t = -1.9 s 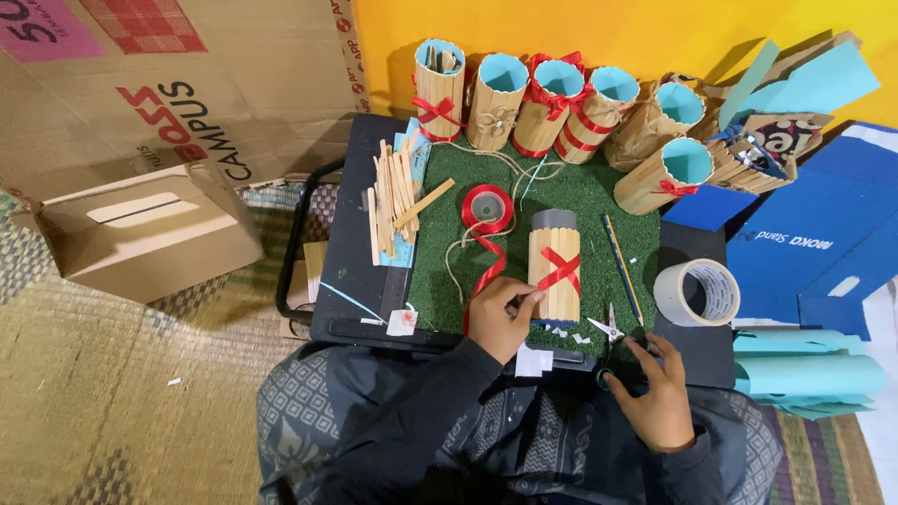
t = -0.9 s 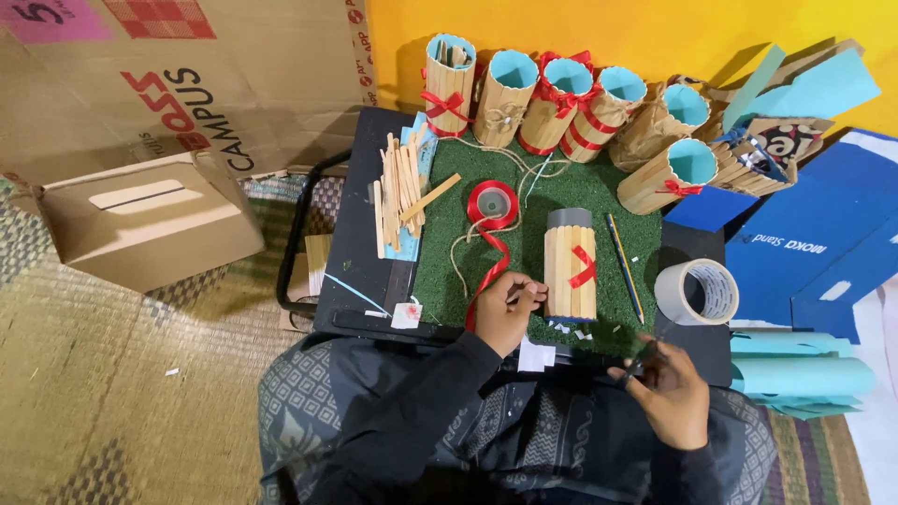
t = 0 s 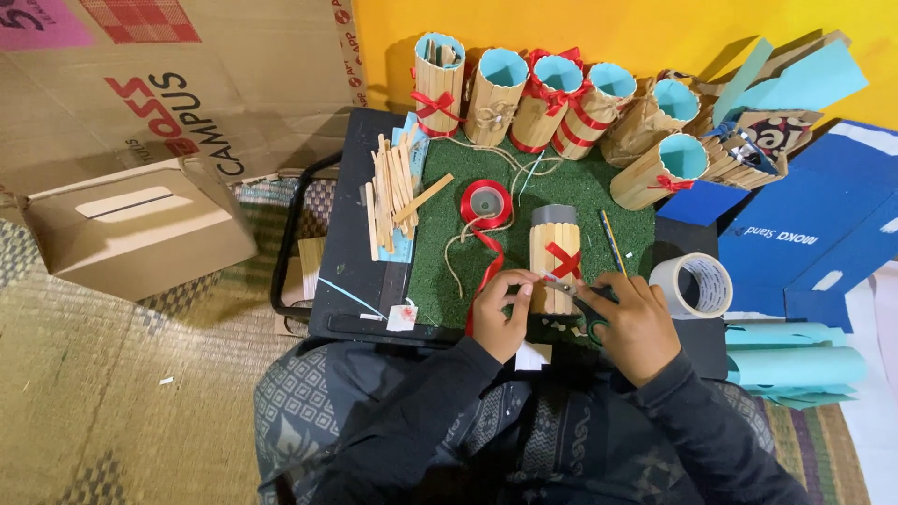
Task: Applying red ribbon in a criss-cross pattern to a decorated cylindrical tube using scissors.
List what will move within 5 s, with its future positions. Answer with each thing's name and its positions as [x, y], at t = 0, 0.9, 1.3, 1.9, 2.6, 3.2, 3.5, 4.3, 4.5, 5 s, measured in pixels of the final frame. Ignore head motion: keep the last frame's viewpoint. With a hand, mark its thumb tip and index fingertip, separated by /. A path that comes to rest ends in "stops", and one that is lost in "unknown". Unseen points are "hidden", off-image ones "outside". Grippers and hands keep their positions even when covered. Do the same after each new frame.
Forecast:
green-handled scissors: [578, 297] [569, 291] [570, 287] [590, 300] [562, 373] [488, 380] [489, 378] [493, 376] [500, 379] [516, 377]
small white paper piece with red stain: [401, 318] [401, 318] [401, 318] [401, 318] [401, 318] [385, 327] [374, 327] [481, 350] [496, 348] [517, 343]
left hand: [528, 283]/[534, 283] [520, 280]/[524, 284] [503, 276]/[511, 280] [503, 276]/[509, 279] [379, 284]/[380, 271] [394, 322]/[383, 322] [348, 318]/[337, 310] [479, 364]/[477, 369] [491, 367]/[492, 367] [505, 361]/[514, 362]
right hand: [599, 324]/[579, 290] [596, 313]/[575, 288] [592, 311]/[573, 287] [593, 337]/[576, 281] [546, 415]/[538, 347] [492, 400]/[488, 356] [491, 397]/[489, 355] [510, 395]/[495, 356] [504, 400]/[504, 354] [516, 401]/[518, 351]

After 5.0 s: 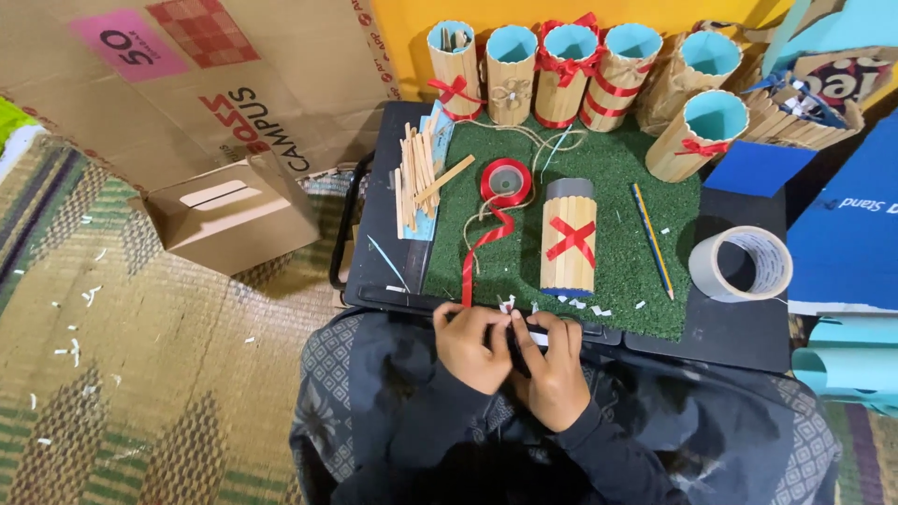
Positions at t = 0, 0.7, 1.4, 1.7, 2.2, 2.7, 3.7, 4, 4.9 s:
green-handled scissors: [512, 341] [509, 349] [517, 367] [522, 370] [534, 407] [558, 466] [547, 451] [558, 421] [584, 401]
small white paper piece with red stain: [507, 304] [465, 308] [503, 324] [454, 314] [520, 412] [496, 388] [539, 430] [473, 349] [544, 371]
left hand: [499, 323]/[505, 323] [453, 320]/[457, 319] [500, 341]/[504, 345] [436, 322]/[436, 315] [504, 422]/[506, 421] [475, 378]/[473, 384] [521, 427]/[524, 436] [463, 348]/[461, 344] [536, 381]/[537, 373]
right hand: [515, 366]/[511, 314] [514, 378]/[509, 320] [515, 389]/[532, 318] [519, 393]/[541, 329] [547, 442]/[540, 373] [528, 490]/[562, 411] [528, 452]/[577, 385] [524, 467]/[545, 345] [608, 439]/[532, 381]

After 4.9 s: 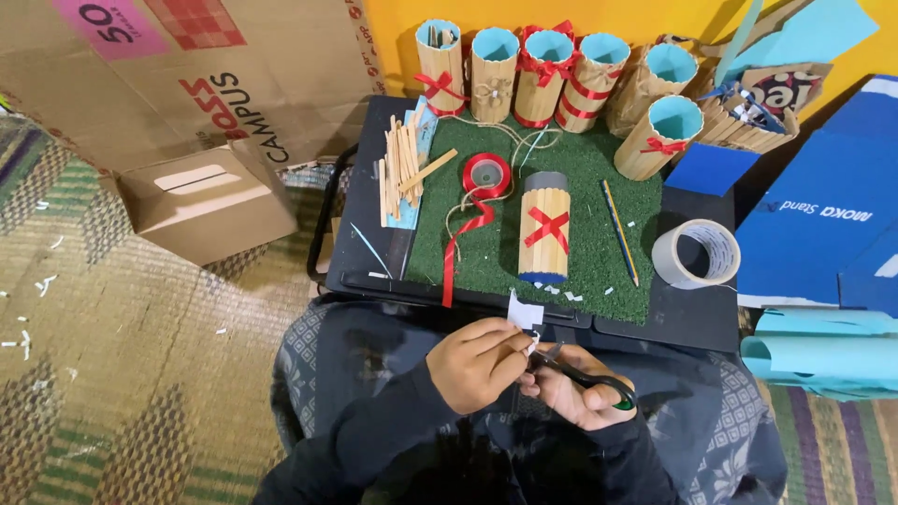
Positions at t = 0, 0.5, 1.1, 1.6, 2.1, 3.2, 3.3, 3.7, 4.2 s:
green-handled scissors: [568, 372] [543, 381] [551, 376] [552, 397] [531, 374] [547, 368] [541, 365] [548, 392] [551, 368]
small white paper piece with red stain: [532, 344] [513, 356] [471, 305] [544, 336] [535, 336] [489, 311] [512, 311] [554, 343] [495, 298]
left hand: [523, 355]/[525, 347] [501, 348]/[501, 352] [456, 309]/[455, 307] [544, 362]/[534, 364] [514, 347]/[519, 320] [475, 322]/[477, 317] [500, 332]/[499, 324] [547, 373]/[550, 351] [480, 306]/[481, 299]
right hand: [591, 404]/[520, 356] [550, 421]/[521, 295] [570, 420]/[513, 297] [531, 415]/[530, 301] [503, 420]/[558, 287] [541, 404]/[516, 302] [547, 396]/[504, 308] [548, 415]/[519, 317] [605, 401]/[501, 307]

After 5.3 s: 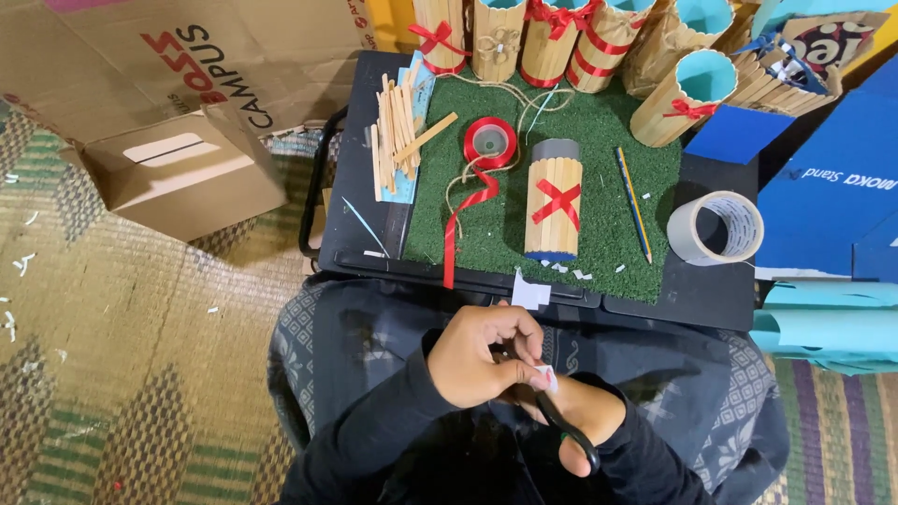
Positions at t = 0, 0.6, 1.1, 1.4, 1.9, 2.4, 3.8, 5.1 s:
green-handled scissors: [553, 412] [529, 374] [520, 362] [518, 365] [512, 419] [506, 380] [597, 283] [549, 212]
small white paper piece with red stain: [544, 377] [522, 331] [510, 316] [506, 317] [438, 260] [463, 315] [418, 232] [418, 232]
left hand: [538, 376]/[534, 360] [509, 330]/[514, 306] [497, 316]/[491, 293] [494, 312]/[486, 278] [429, 261]/[411, 223] [456, 315]/[457, 309] [535, 215]/[530, 205] [521, 205]/[524, 207]
right hand: [596, 466]/[488, 343] [531, 408]/[529, 286] [539, 388]/[505, 355] [550, 398]/[506, 372] [600, 466]/[475, 421] [512, 423]/[515, 370] [590, 313]/[609, 260] [567, 206]/[562, 206]

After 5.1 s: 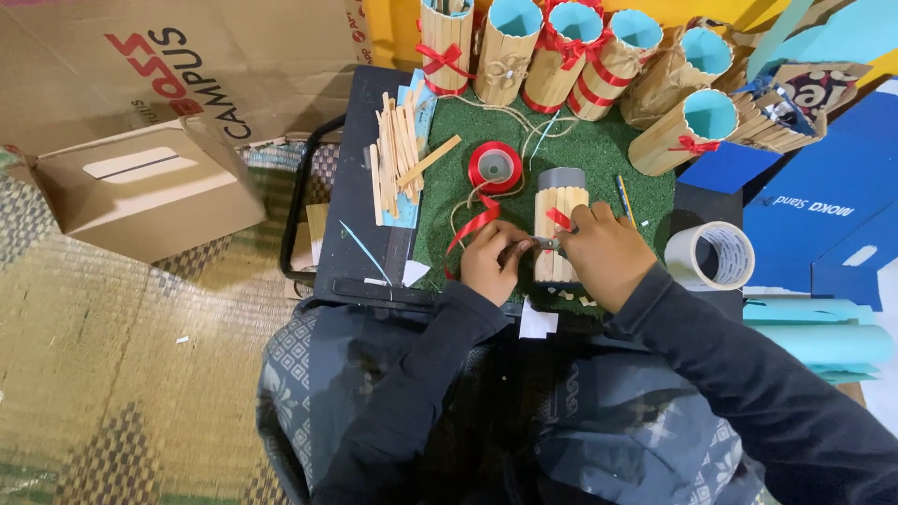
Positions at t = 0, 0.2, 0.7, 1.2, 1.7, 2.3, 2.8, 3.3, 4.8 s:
green-handled scissors: [554, 245] [548, 245] [542, 253] [654, 266] [623, 241] [645, 238] [658, 266] stops
stick-covered tube with grey rim and red ribbon X: [560, 224] [558, 224] [561, 223] [564, 223] [573, 219] [565, 160] [569, 166] [577, 184] [582, 203]
left hand: [528, 239]/[531, 242] [530, 242]/[533, 244] [508, 230]/[515, 239] [524, 236]/[501, 221] [547, 236]/[533, 205] [584, 227]/[521, 153] [586, 236]/[522, 154] [441, 238]/[409, 191] [545, 271]/[544, 238]
right hand: [574, 241]/[568, 240] [570, 240]/[567, 237] [570, 241]/[554, 242] [647, 304]/[669, 254] [622, 288]/[633, 265] [646, 246]/[661, 233] [561, 244]/[589, 197] [586, 246]/[574, 235] [580, 267]/[591, 247]

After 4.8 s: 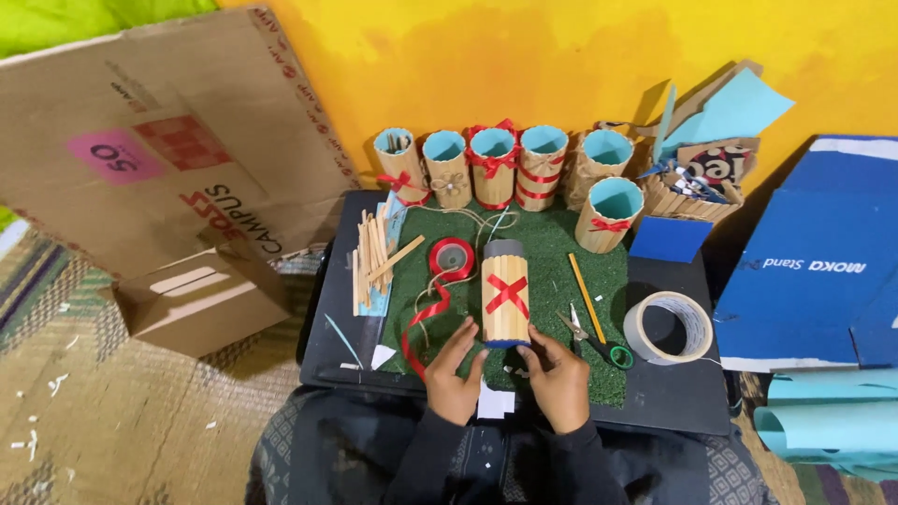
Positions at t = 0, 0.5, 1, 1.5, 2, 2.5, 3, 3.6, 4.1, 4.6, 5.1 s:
short piece of jute twine: hidden [429, 278] [411, 269] [479, 362] [502, 376] [500, 380] [502, 385] [501, 387] [497, 389] [504, 308] [503, 286]
left hand: [484, 357]/[474, 326] [370, 353]/[369, 339] [401, 279]/[405, 274] [460, 362]/[464, 353] [495, 386]/[497, 373] [500, 392]/[503, 378] [499, 397]/[500, 380] [492, 393]/[497, 380] [490, 386]/[489, 373] [504, 308]/[498, 297] [490, 290]/[496, 288]
right hand: [524, 352]/[534, 332] [520, 356]/[525, 336] [525, 362]/[528, 343] [531, 376]/[530, 345] [508, 393]/[509, 381] [507, 394]/[509, 388] [505, 403]/[522, 392] [506, 409]/[523, 391] [505, 404]/[509, 385] [517, 320]/[509, 308] [519, 298]/[514, 282]

